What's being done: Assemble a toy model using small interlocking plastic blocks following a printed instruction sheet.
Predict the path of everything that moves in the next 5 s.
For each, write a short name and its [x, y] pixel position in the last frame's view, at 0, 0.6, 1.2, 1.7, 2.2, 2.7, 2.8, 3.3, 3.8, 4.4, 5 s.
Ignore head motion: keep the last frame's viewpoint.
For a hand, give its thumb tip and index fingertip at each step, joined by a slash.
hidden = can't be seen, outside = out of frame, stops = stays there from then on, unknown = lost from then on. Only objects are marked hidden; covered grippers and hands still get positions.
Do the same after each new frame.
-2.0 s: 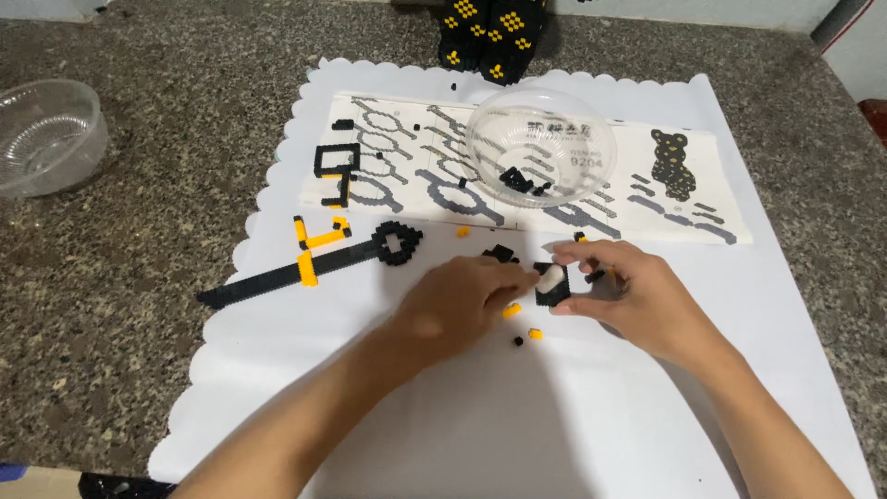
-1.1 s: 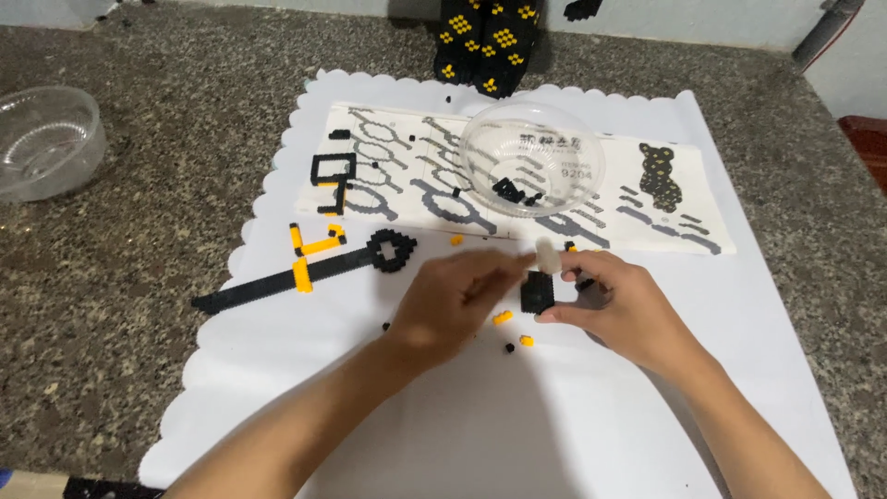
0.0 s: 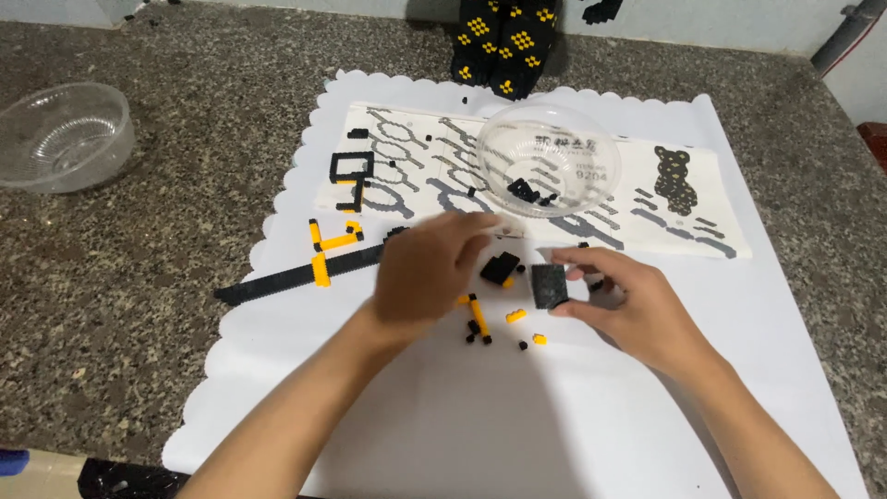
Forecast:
white toy hammer: [502, 230] [420, 279] stops
left hand: [486, 232]/[498, 220] [531, 293]/[546, 281] [534, 297]/[534, 290] [488, 245]/[497, 236] [515, 285]/[506, 256] [549, 292]/[544, 274] [555, 296]/[551, 269] [544, 276]/[557, 272] [540, 276]/[553, 271] [537, 281]/[543, 270] [548, 296]/[555, 277]
right hand: [556, 318]/[555, 257] [582, 310]/[566, 231] [564, 307]/[556, 292] [587, 286]/[568, 268] [604, 297]/[564, 280] [552, 315]/[544, 275] [560, 317]/[552, 283] [567, 316]/[549, 287] [565, 307]/[550, 276] [573, 298]/[563, 264] [571, 301]/[558, 274]

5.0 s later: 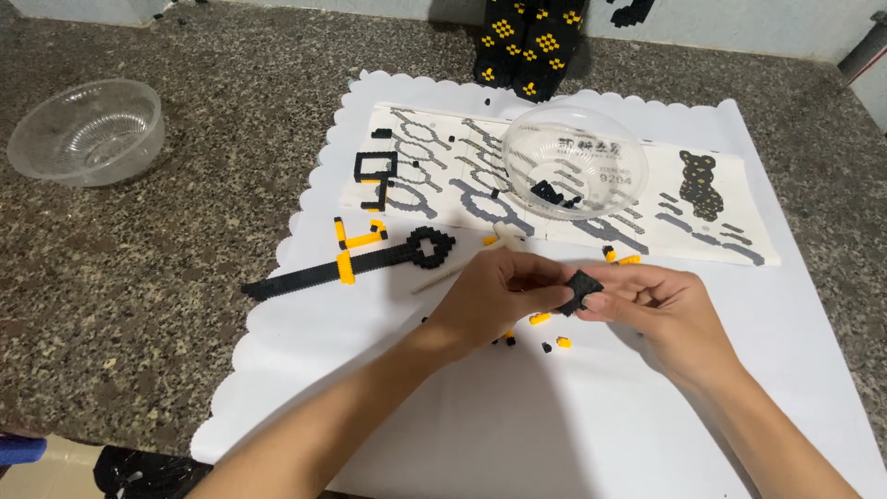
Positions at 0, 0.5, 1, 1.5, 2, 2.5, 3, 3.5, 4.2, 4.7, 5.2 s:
large black block plate: [579, 291] [578, 295] [576, 296] [567, 300] [577, 284] [579, 287] [573, 296] [574, 285] [572, 271] [574, 280] [575, 288]
small black block plate: hidden hidden hidden hidden hidden hidden hidden [518, 259] [557, 240] stops
left hand: [569, 297]/[576, 279] [569, 293]/[578, 277] [569, 295]/[576, 286] [571, 289]/[571, 285] [567, 278]/[571, 272] [571, 281]/[570, 272] [574, 282]/[573, 278] [531, 232]/[533, 229] [557, 265]/[559, 248] [571, 285]/[565, 265] [575, 288]/[571, 269]
right hand: [592, 303]/[578, 275] [587, 303]/[579, 267] [575, 306]/[572, 269] [584, 316]/[586, 258] [586, 297]/[586, 262] [582, 301]/[590, 255] [578, 308]/[588, 255] [580, 287]/[586, 262] [581, 294]/[582, 262] [584, 293]/[587, 268] [591, 301]/[592, 273]

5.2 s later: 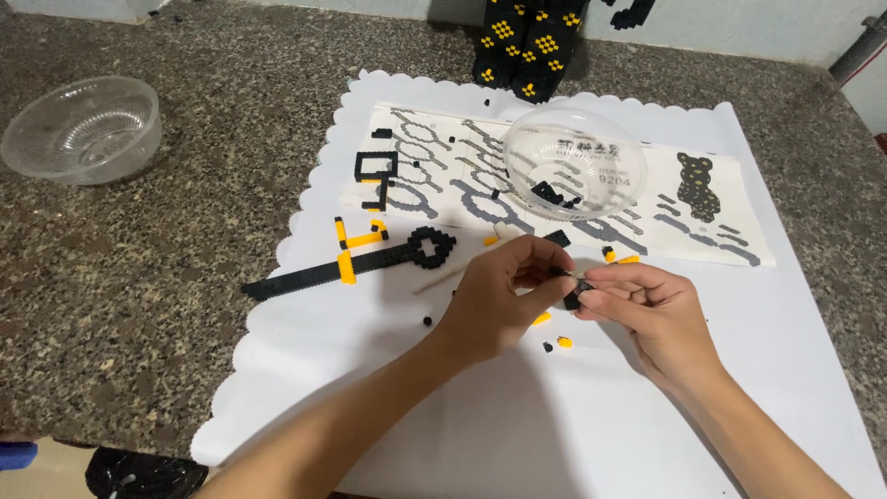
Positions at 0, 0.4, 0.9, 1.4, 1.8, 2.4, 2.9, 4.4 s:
large black block plate: [572, 288] [576, 291] [580, 293] [573, 289] [572, 297] [585, 287] [574, 292] [604, 298]
left hand: [573, 288]/[568, 270] [572, 290]/[575, 273] [568, 291]/[572, 271] [558, 293]/[570, 276] [558, 288]/[569, 271] [571, 302]/[585, 289] [528, 275]/[544, 249] [560, 274]/[563, 263]
right hand: [588, 301]/[589, 274] [592, 296]/[593, 273] [591, 267]/[575, 254] [583, 295]/[574, 272] [587, 287]/[569, 272] [587, 292]/[574, 299] [584, 283]/[575, 284] [574, 313]/[575, 282]

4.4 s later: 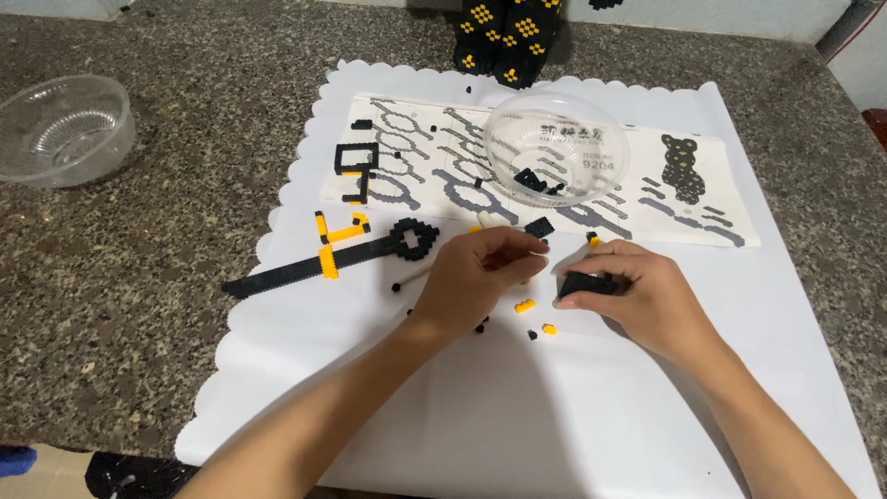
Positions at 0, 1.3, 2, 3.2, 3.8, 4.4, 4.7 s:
large black block plate: [588, 286] [563, 301] [565, 306] [566, 303] [566, 303] [576, 309] [583, 318]
yellow block strip with black ends: hidden hidden hidden [466, 304] [466, 304] [495, 334] [507, 291]
left hand: [540, 263]/[544, 252] [545, 280]/[552, 264] [548, 281]/[550, 270] [467, 305]/[462, 260] [484, 368]/[446, 283] [512, 351]/[480, 325] [497, 351]/[468, 336]
right hand: [557, 301]/[558, 270] [567, 298]/[552, 274] [565, 301]/[553, 275] [630, 226]/[621, 246] [621, 228]/[605, 227] [585, 334]/[603, 296] [574, 355]/[621, 335]

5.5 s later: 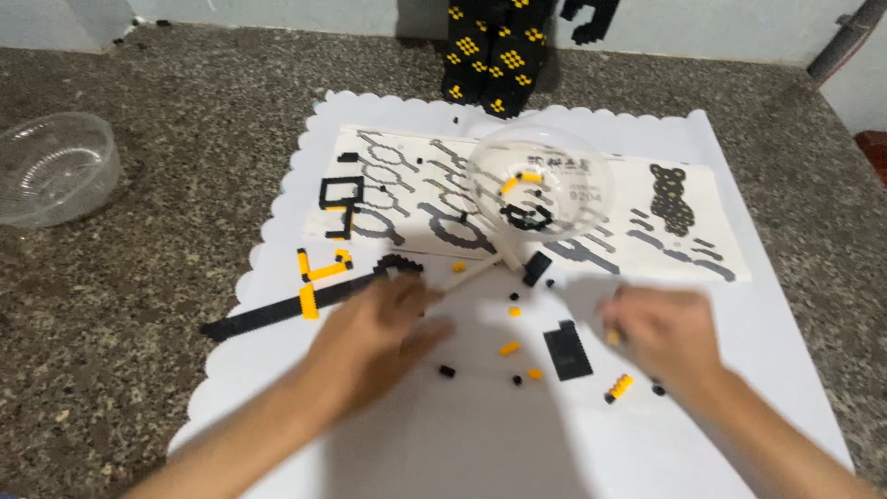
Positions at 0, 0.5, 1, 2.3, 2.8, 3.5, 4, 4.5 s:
white toy hammer: [478, 270] [478, 270] [478, 270] [424, 321] [387, 352] stops
large black block plate: [567, 352] [567, 352] [567, 352] [612, 333] stops
small black block plate: [536, 268] [536, 268] [536, 268] [536, 268] [536, 268] [546, 291] [563, 317] [563, 317]
clear plastic bowl with blocks: [539, 183] [539, 183] [539, 183] [539, 183] [539, 183] [539, 183] [523, 180] [529, 216]
black and yellow block sword: [316, 298] [316, 298] [316, 298] [316, 298] [318, 322] [299, 334] stops
black and yellow block frame: [341, 202] [341, 202] [341, 202] [341, 202] [341, 202] [341, 202] [335, 207] [425, 215]
left hand: [447, 326]/[442, 294] [423, 394]/[452, 396] [453, 418]/[429, 381] [374, 342]/[389, 325] [320, 316]/[324, 304] [455, 287]/[471, 274] [349, 233]/[341, 225] [375, 232]/[395, 208]
right hand: [617, 303]/[608, 332] [575, 128]/[543, 161] [665, 362]/[659, 323] [615, 338]/[612, 311] [572, 344]/[562, 310] [531, 339]/[527, 314] [525, 228]/[563, 168] [570, 292]/[549, 283]

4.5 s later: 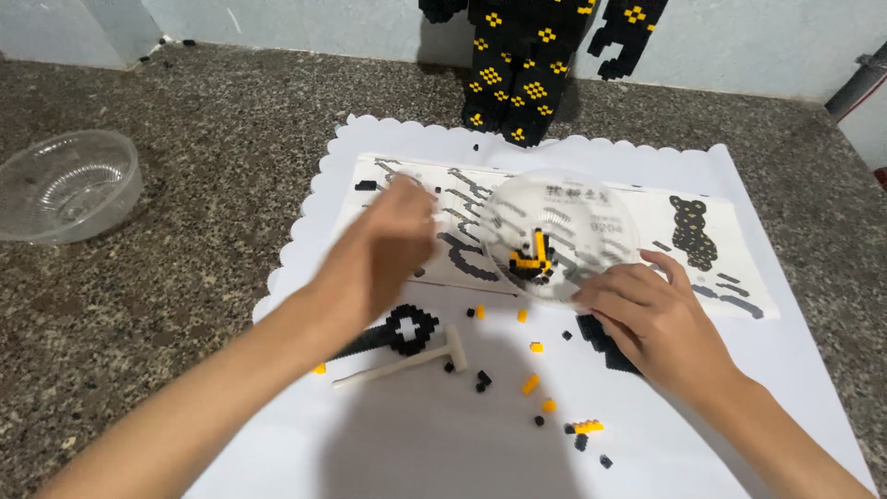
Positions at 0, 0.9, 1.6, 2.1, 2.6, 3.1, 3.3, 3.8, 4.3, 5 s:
clear plastic bowl with blocks: [560, 236] [610, 237] [617, 233] stops
black and yellow block frame: [449, 230] [603, 250] [603, 250] [603, 250] [603, 250] [603, 250] [603, 250] [603, 250] hidden hidden
short black brick: [366, 184] [366, 184] [382, 164] hidden hidden hidden hidden hidden hidden hidden
left hand: [406, 246]/[425, 222] [451, 223]/[440, 250] [353, 206]/[381, 211] [433, 211]/[434, 198] [426, 247]/[440, 237] [461, 276]/[470, 281] [464, 326]/[481, 319] [465, 334]/[480, 332] [621, 211]/[622, 214] [499, 269]/[501, 276]
right hand: [597, 312]/[576, 302] [642, 311]/[623, 293] [523, 322]/[527, 287] [468, 172]/[469, 162] [479, 188]/[474, 193] [482, 222]/[479, 221] [500, 249]/[499, 253] [529, 256]/[523, 264] [631, 217]/[597, 214] [652, 403]/[637, 362]

